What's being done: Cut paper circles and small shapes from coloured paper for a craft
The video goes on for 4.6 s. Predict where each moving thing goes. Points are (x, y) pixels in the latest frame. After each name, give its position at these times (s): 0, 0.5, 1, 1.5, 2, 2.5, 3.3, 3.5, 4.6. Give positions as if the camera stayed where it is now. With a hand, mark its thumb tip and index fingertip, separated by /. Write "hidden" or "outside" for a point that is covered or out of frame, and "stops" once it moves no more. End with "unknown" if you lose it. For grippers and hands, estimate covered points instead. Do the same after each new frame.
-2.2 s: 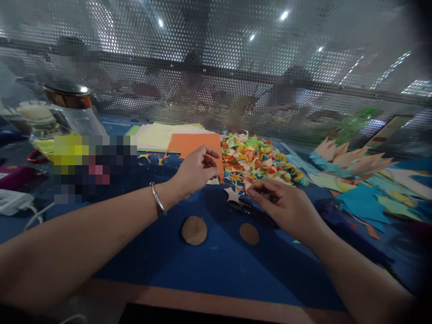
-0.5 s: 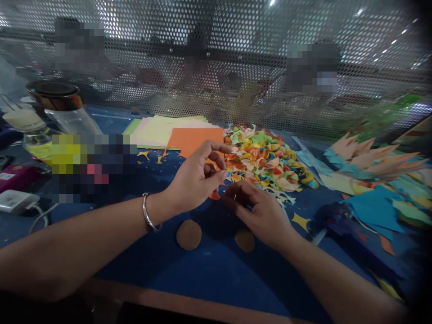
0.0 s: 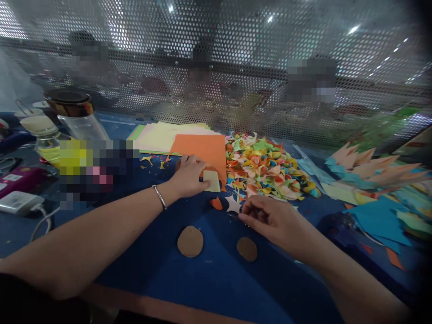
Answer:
small pale yellow paper square: (211, 181) (212, 175) (216, 169) (225, 175) (223, 176) (226, 180) (228, 185) (229, 185) (230, 190)
dark red-handled scissors: (240, 217) (257, 218) (275, 191) (264, 190) (271, 183) (259, 193) (258, 195) (258, 195) (255, 198)
pale pink paper star: (234, 204) (235, 200) (240, 179) hidden hidden hidden hidden hidden hidden
left hand: (233, 183)/(231, 170) (231, 175)/(230, 172) (235, 170)/(227, 167) (250, 180)/(241, 174) (254, 185)/(251, 178) (256, 188)/(254, 184) (262, 193)/(258, 187) (262, 193)/(259, 188) (264, 193)/(261, 191)
right hand: (263, 217)/(268, 222) (278, 224)/(283, 229) (296, 192)/(297, 194) (278, 193)/(274, 190) (290, 186)/(284, 186) (278, 197)/(271, 194) (278, 199)/(272, 199) (277, 199)/(272, 200) (275, 204)/(270, 201)

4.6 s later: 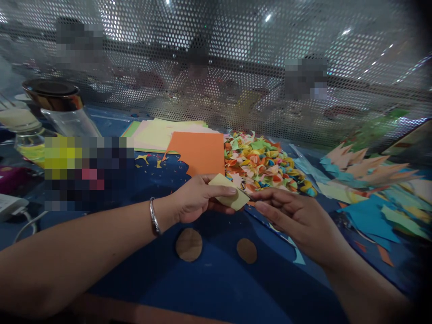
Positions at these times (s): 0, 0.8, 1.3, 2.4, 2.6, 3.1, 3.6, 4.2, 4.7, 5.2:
small pale yellow paper square: (229, 192) (232, 196) (233, 199) (234, 202) (235, 199) (240, 204) (240, 207) (240, 210) (241, 213) (248, 223)
left hand: (264, 195)/(261, 192) (271, 199)/(261, 197) (268, 199)/(263, 199) (274, 203)/(266, 203) (268, 197)/(262, 199) (271, 200)/(264, 203) (273, 202)/(267, 204) (275, 204)/(269, 207) (277, 206)/(270, 209) (281, 213)/(273, 215)

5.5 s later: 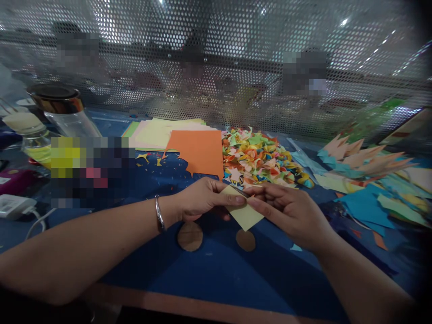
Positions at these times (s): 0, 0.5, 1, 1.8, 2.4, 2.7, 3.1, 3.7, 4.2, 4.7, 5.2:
small pale yellow paper square: (243, 210) (243, 212) (218, 205) (185, 203) stops
dark red-handled scissors: (245, 193) (245, 194) (247, 191) (247, 184) (244, 206) (246, 210) (257, 225) stops
left hand: (276, 203)/(269, 207) (277, 204)/(270, 207) (250, 203)/(246, 208) (237, 187)/(246, 192) (260, 174)/(252, 171) (268, 188)/(257, 181) (266, 183)/(255, 179) (269, 192)/(261, 188) (270, 197)/(268, 197) (273, 200)/(269, 204) (279, 205)/(274, 213)
right hand: (270, 201)/(264, 199) (270, 201)/(264, 200) (273, 197)/(268, 195) (271, 192)/(271, 184) (263, 211)/(264, 207) (264, 214)/(270, 214) (272, 204)/(266, 193) (270, 206)/(262, 207) (271, 194)/(270, 194) (271, 195)/(277, 192) (273, 195)/(278, 191)

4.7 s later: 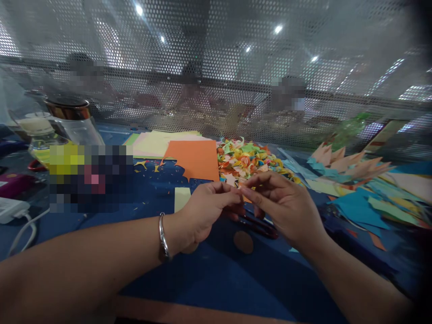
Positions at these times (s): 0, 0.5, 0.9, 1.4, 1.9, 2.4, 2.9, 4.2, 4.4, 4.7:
thin blue stick: hidden hidden hidden hidden hidden (241, 185) (244, 199) stops
left hand: (267, 198)/(263, 201) (273, 202)/(269, 211) (273, 206)/(268, 213) (262, 190)/(255, 181) (263, 195)/(257, 192) (259, 203)/(258, 198) (261, 192)/(258, 204) (266, 203)/(260, 208) (264, 202)/(262, 204) (263, 204)/(263, 202)
right hand: (265, 192)/(270, 190) (266, 191)/(271, 188) (267, 191)/(271, 190) (268, 193)/(271, 195) (275, 210)/(279, 215) (274, 197)/(276, 203) (272, 205)/(274, 210) (270, 207)/(272, 213) stops

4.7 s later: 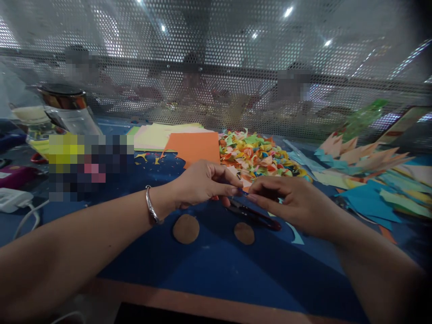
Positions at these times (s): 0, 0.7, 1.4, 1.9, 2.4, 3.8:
thin blue stick: (242, 192) (236, 186) (239, 195) (235, 189) (234, 184) (234, 183)
left hand: (263, 195)/(263, 193) (262, 191)/(263, 187) (258, 200)/(259, 194) (258, 199)/(260, 187) (256, 191)/(256, 180) (248, 233)/(250, 230)
right hand: (270, 199)/(271, 206) (268, 202)/(275, 211) (265, 206)/(275, 215) (267, 201)/(273, 210) (268, 196)/(274, 206) (269, 196)/(279, 205)

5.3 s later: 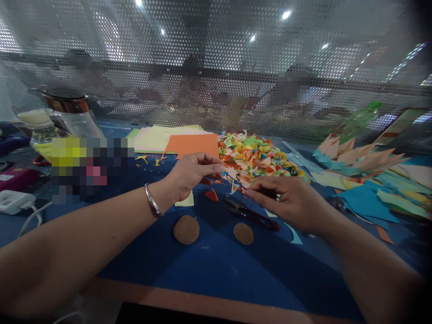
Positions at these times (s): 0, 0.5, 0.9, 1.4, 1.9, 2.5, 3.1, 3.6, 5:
small curled orange paper piece: (212, 194) (212, 194) (212, 194) (212, 194) (212, 194) (212, 194) (212, 194) (212, 189) (236, 184)
left hand: (249, 170)/(244, 170) (252, 173)/(245, 170) (254, 178)/(247, 167) (255, 175)/(248, 167) (253, 176)/(247, 167) (240, 172)/(234, 164) (240, 186)/(242, 181) (235, 187)/(236, 191) (259, 175)/(266, 176)
right hand: (269, 194)/(273, 203) (268, 195)/(274, 205) (268, 193)/(273, 203) (267, 192)/(273, 202) (267, 191)/(273, 202) (267, 195)/(276, 206) (271, 198)/(283, 206) (272, 194)/(278, 199) (267, 189)/(265, 192)

